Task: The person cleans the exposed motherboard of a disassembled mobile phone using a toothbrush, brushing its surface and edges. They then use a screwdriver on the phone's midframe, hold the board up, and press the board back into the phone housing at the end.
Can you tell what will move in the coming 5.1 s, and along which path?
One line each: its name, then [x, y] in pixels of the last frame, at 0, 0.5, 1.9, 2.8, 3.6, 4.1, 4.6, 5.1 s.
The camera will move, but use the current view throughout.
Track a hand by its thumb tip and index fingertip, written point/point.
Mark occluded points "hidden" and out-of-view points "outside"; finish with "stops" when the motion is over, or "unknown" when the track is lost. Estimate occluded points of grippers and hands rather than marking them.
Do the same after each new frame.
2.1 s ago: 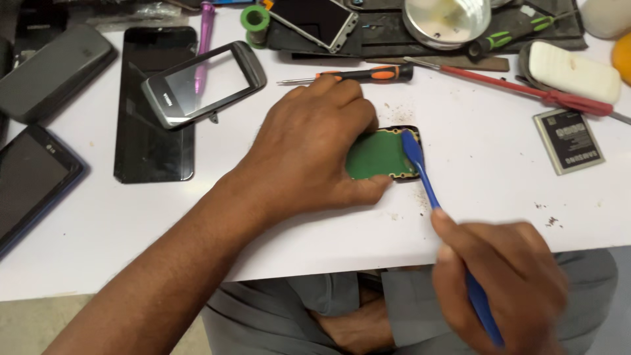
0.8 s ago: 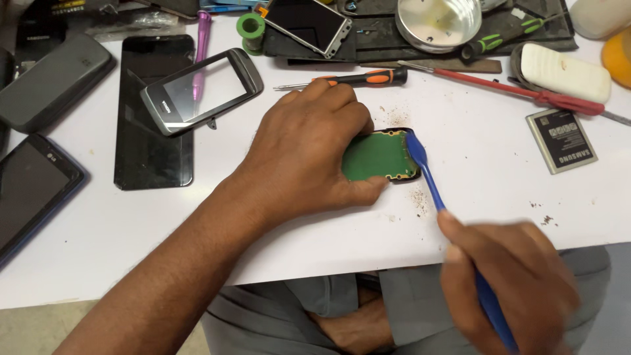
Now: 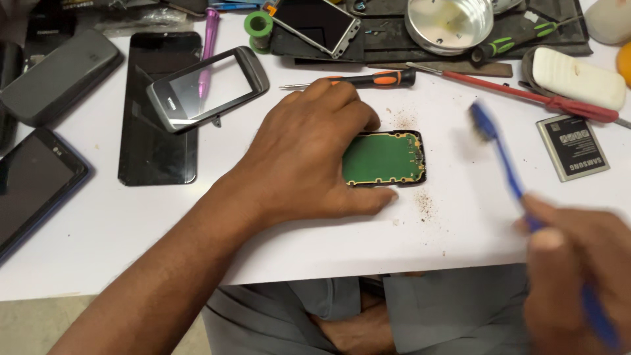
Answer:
blue toothbrush: [536, 225] [545, 179] [535, 170] [453, 220] [427, 268] [464, 240] [467, 255] [462, 250]
phone body with exposed green motherboard: [365, 160] [380, 162] [373, 155] [377, 164] [377, 169] [379, 165] [380, 161] [383, 153]
left hand: [381, 194]/[364, 132] [374, 190]/[379, 136] [328, 204]/[310, 85] [347, 210]/[298, 120] [348, 214]/[300, 129] [346, 208]/[310, 129] [345, 205]/[320, 121] [352, 200]/[318, 116]
right hand: [537, 227]/[527, 199] [575, 194]/[553, 180] [570, 181]/[545, 166] [437, 228]/[438, 215] [432, 284]/[429, 275] [460, 250]/[462, 232] [457, 266]/[466, 241] [451, 264]/[459, 243]

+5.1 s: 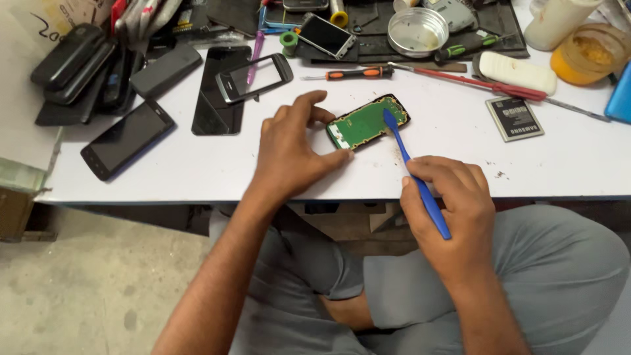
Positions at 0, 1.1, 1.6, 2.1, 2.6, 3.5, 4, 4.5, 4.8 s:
blue toothbrush: [415, 176] [431, 158] [443, 169] [400, 194] [412, 197] [394, 179] [426, 162] [417, 192] [429, 180]
right hand: [408, 187]/[413, 171] [415, 172]/[418, 158] [432, 181]/[432, 168] [404, 205]/[400, 188] [410, 214]/[403, 200] [396, 183]/[395, 172] [411, 170]/[411, 153] [420, 201]/[420, 189] [429, 190]/[430, 185]

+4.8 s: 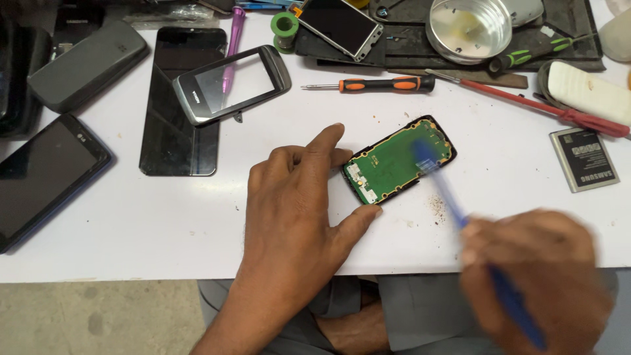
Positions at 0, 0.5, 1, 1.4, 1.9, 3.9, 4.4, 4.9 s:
blue toothbrush: [474, 242] [440, 252] [519, 239] [506, 223] [493, 235] [528, 149] [508, 181] [500, 180]
phone body with exposed green motherboard: [399, 161] [398, 160] [397, 161] [394, 155] [397, 156] [393, 149] [389, 157] [389, 157]
left hand: [373, 215]/[337, 127] [374, 214]/[336, 129] [374, 213]/[342, 137] [378, 207]/[344, 149] [375, 208]/[342, 146] [365, 185]/[333, 98] [352, 219]/[325, 128] [369, 215]/[329, 126]
right hand: [473, 255]/[478, 251] [435, 253]/[438, 238] [501, 248]/[506, 227] [491, 235]/[492, 207] [490, 252]/[496, 237] [530, 179]/[534, 160] [510, 214]/[521, 187] [515, 204]/[526, 176]

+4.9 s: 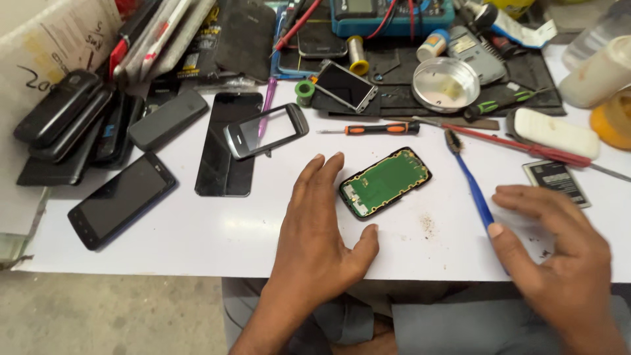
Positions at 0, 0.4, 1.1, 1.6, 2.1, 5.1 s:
phone body with exposed green motherboard: [385, 182] [385, 182] [373, 182] [347, 181] [347, 184] [353, 181]
left hand: [369, 229]/[335, 158] [373, 225]/[334, 156] [359, 217]/[321, 158] [327, 220]/[278, 167] [331, 219]/[290, 161] [352, 218]/[311, 155]
right hand: [497, 222]/[502, 198] [478, 181]/[477, 145] [514, 195]/[522, 167] [541, 215]/[547, 199] [529, 213]/[531, 202] [524, 189]/[530, 178]

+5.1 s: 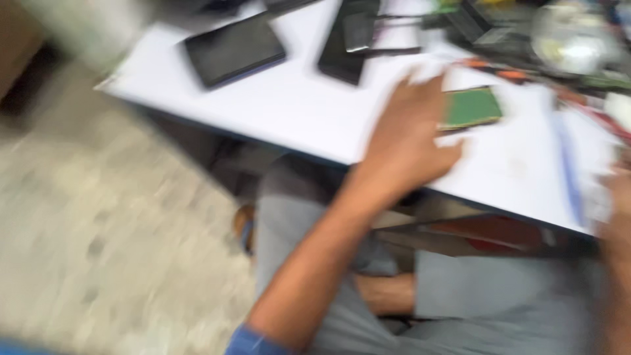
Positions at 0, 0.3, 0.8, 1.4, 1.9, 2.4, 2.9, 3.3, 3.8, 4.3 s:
phone body with exposed green motherboard: [460, 109] [460, 109] [460, 109] [460, 109] [460, 109] [460, 109] [460, 109] [460, 109] [474, 109] [472, 113]
left hand: [462, 140]/[453, 70] [447, 151]/[432, 75] [435, 152]/[434, 82] [445, 142]/[431, 80] [445, 141]/[430, 79] [444, 141]/[427, 80] [450, 137]/[434, 72] [448, 137]/[441, 64] [451, 134]/[468, 61] [450, 137]/[455, 65]
right hand: [593, 164]/[603, 157] [606, 183]/[615, 173] [603, 181]/[618, 168] [595, 176]/[606, 168] [593, 175]/[602, 167] [592, 177]/[601, 169] [595, 178]/[600, 173] [589, 175]/[599, 168] [568, 165]/[581, 156] [560, 168]/[570, 166]

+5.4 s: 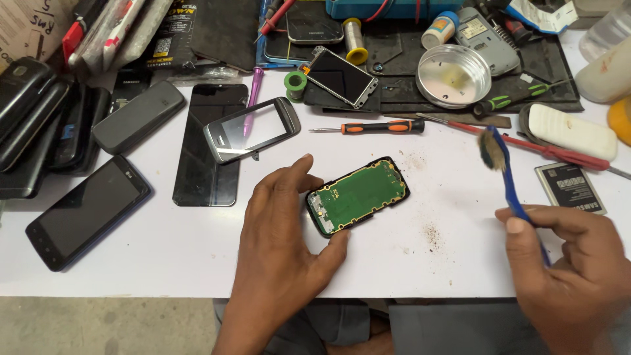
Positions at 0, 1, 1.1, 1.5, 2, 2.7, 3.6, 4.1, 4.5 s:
blue toothbrush: [518, 209] [493, 198] [494, 198] [503, 198] [488, 206] [482, 211] [505, 212] [503, 226] [495, 235]
phone body with exposed green motherboard: [357, 196] [365, 208] [364, 207] [364, 209] [366, 212] [368, 209] stops
left hand: [339, 234]/[306, 158] [346, 240]/[311, 155] [344, 239]/[312, 156] [344, 240]/[317, 159] [347, 242]/[322, 157] [347, 240]/[319, 157] stops
right hand: [521, 220]/[539, 215] [500, 208]/[509, 198] [502, 208]/[510, 196] [507, 206]/[512, 201] [494, 216]/[503, 210] [485, 224]/[502, 208] [515, 240]/[508, 212] [560, 248]/[540, 227] [506, 228]/[501, 230]

